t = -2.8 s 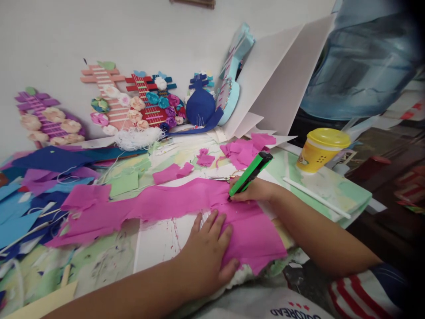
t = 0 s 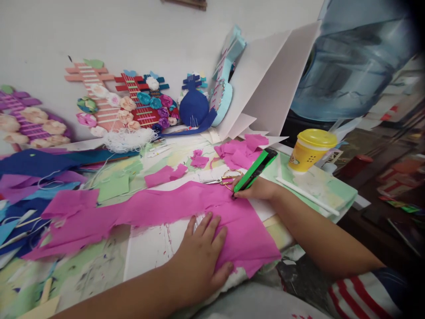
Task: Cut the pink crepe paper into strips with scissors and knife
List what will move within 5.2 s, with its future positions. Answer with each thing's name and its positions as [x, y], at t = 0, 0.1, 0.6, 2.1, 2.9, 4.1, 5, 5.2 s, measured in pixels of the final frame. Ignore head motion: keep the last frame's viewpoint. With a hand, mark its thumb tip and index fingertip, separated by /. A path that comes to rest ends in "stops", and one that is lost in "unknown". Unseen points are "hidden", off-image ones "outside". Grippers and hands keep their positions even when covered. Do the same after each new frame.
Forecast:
green utility knife: [255, 172] [254, 172] [255, 169] [265, 165] [268, 169] [264, 167] stops
right hand: [234, 197]/[232, 193] [233, 198]/[232, 195] [236, 197]/[235, 194] [245, 193]/[244, 190] [247, 196]/[243, 191] [245, 192]/[242, 188] stops

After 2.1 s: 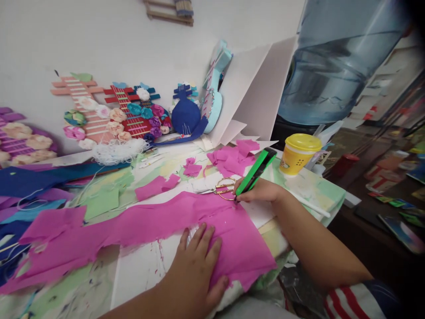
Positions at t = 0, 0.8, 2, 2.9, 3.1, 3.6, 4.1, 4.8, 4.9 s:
green utility knife: [255, 173] [258, 181] [255, 178] [254, 173] [253, 172] [249, 175] [257, 172] [197, 234] [197, 235]
long pink crepe paper sheet: [154, 220] [154, 223] [152, 223] [152, 221] [152, 221] [153, 221] [152, 219] [144, 226] [143, 227]
left hand: [226, 279]/[221, 240] [226, 279]/[221, 241] [226, 279]/[221, 240] [226, 281]/[221, 241] [225, 281]/[221, 241] [225, 279]/[221, 241] [225, 281]/[222, 242] [242, 286]/[234, 237] [243, 285]/[236, 235]
right hand: [238, 201]/[236, 197] [240, 204]/[236, 198] [238, 200]/[236, 196] [239, 200]/[238, 197] [239, 200]/[238, 197] [237, 205]/[236, 202] [238, 201]/[234, 195] [187, 199]/[184, 200] [189, 200]/[185, 201]

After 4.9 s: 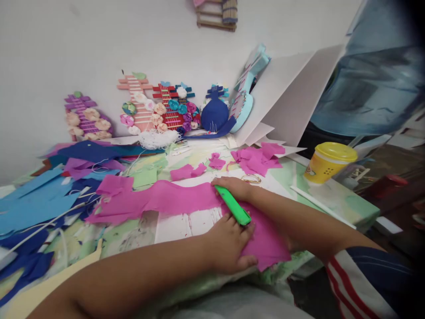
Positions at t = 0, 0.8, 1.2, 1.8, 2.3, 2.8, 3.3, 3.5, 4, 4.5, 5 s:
green utility knife: [233, 205] [265, 189] [278, 183] stops
gold-handled scissors: [248, 180] [248, 180] [248, 180] [246, 167] [275, 153] [296, 197] [288, 194] [279, 188] [270, 183] stops
long pink crepe paper sheet: [179, 198] [181, 197] [180, 198] [177, 194] [179, 191] [159, 190] [165, 187] [165, 190] stops
left hand: [259, 261]/[254, 223] [264, 263]/[257, 249] [262, 249]/[256, 244] [263, 246]/[260, 239] [251, 202]/[260, 206] [235, 174]/[234, 175] [244, 172]/[241, 175] [248, 180]/[246, 181] [245, 184]/[245, 181] stops

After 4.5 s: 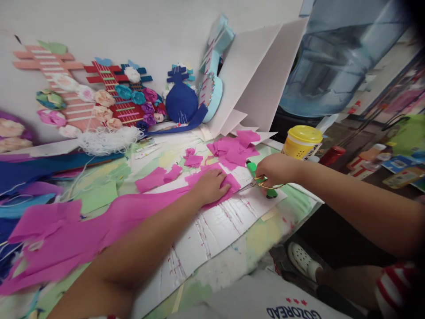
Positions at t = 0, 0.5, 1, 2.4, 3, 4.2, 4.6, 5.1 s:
gold-handled scissors: [258, 182] [262, 183] [253, 188] [241, 193] [240, 193] hidden [325, 229] [333, 265]
long pink crepe paper sheet: [134, 211] [135, 210] [136, 210] [136, 211] [136, 210] [129, 211] [130, 211] [121, 212]
left hand: [230, 185]/[227, 177] [230, 182]/[227, 175] [229, 180]/[227, 177] [230, 185]/[228, 177] [230, 186]/[227, 177] [226, 175]/[227, 178] [222, 176]/[221, 172] [216, 176]/[214, 170]
right hand: [264, 185]/[266, 181] [264, 194]/[272, 183] [257, 199]/[265, 189] [247, 203]/[255, 193] [247, 196]/[254, 191] unknown

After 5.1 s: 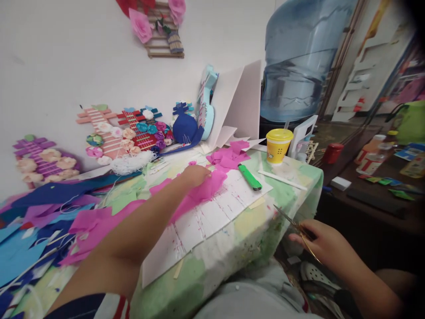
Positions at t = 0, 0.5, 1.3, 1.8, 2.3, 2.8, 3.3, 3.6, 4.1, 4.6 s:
gold-handled scissors: [297, 229] [299, 219] [232, 198] [229, 198] [229, 197] [222, 197] [223, 197] [222, 199] [220, 201] [222, 203]
long pink crepe paper sheet: [139, 207] [144, 211] [152, 213] stops
left hand: [210, 178]/[209, 174] [208, 202]/[207, 201] [200, 208]/[203, 206] [200, 209]/[202, 209] [200, 209]/[200, 214] [200, 211]/[201, 209] [200, 211]/[203, 207] stops
right hand: [289, 235]/[307, 243] [282, 224]/[297, 231] [232, 207]/[242, 198] [230, 208]/[241, 199] [228, 209]/[239, 200] [224, 207]/[232, 196] [226, 205]/[235, 195] [225, 209]/[234, 196] [222, 212]/[232, 200] [224, 212]/[234, 202]

